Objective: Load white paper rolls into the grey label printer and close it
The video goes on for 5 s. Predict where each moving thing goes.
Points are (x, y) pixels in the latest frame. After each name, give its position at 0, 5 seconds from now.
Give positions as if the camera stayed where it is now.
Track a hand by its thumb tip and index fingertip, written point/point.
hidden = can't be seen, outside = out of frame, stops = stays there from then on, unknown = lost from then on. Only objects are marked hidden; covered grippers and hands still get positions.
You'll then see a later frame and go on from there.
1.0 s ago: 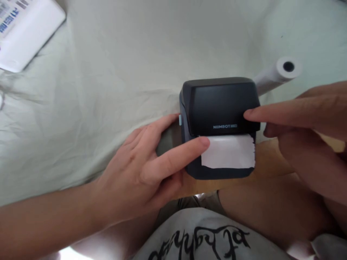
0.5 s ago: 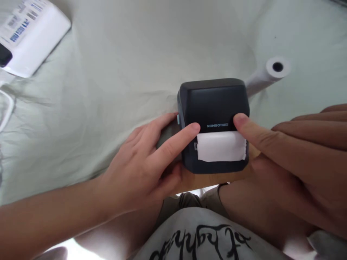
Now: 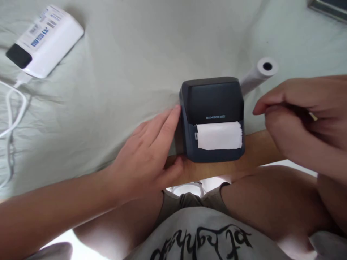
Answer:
white paper roll: (259, 74) (215, 116)
left hand: (172, 151)/(187, 108) (173, 150)/(194, 104)
right hand: (268, 108)/(250, 114) (215, 119)/(213, 132)

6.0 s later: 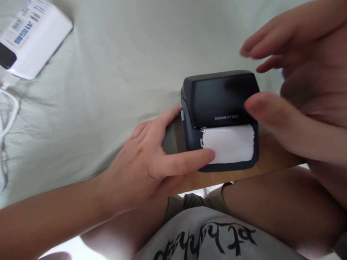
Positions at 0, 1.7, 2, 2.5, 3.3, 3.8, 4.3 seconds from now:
white paper roll: (228, 144) (230, 144) (230, 144) (230, 144) (222, 119) (223, 114) (314, 65)
left hand: (172, 156)/(208, 152) (173, 155)/(192, 112) (173, 151)/(194, 112) (174, 152)/(193, 115) (173, 154)/(188, 109) (174, 153)/(192, 110) (173, 151)/(191, 108)
right hand: (268, 83)/(242, 53) (243, 113)/(220, 65) (236, 123)/(209, 71) (225, 133)/(207, 68) (217, 104)/(219, 92) (223, 109)/(228, 94) (306, 33)/(240, 73)

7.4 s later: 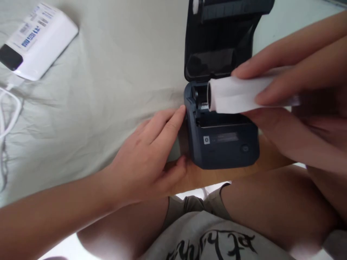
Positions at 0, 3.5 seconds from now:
white paper roll: (247, 94) (232, 141)
right hand: (249, 85)/(258, 97) (251, 138)/(250, 129)

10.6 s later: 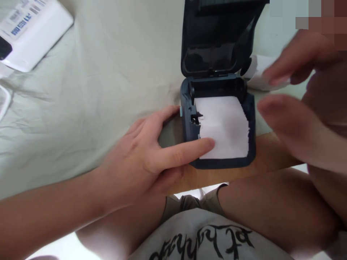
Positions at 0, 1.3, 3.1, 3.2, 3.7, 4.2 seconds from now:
white paper roll: (222, 126) (217, 138) stops
left hand: (171, 154)/(208, 141) (169, 154)/(200, 120) (167, 148)/(181, 100) (164, 145)/(179, 97) (163, 130)/(169, 107) (162, 137)/(125, 165)

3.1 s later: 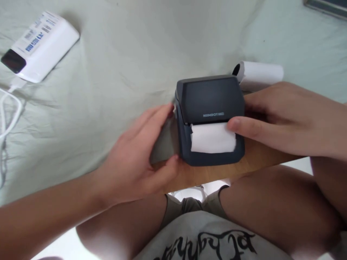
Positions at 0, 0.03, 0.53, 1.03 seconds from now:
left hand: (165, 148)/(177, 103) (162, 145)/(174, 101) (161, 131)/(165, 110) (160, 138)/(126, 162)
right hand: (224, 123)/(232, 124) (224, 123)/(232, 124) (225, 129)/(260, 132) (246, 67)/(267, 96)

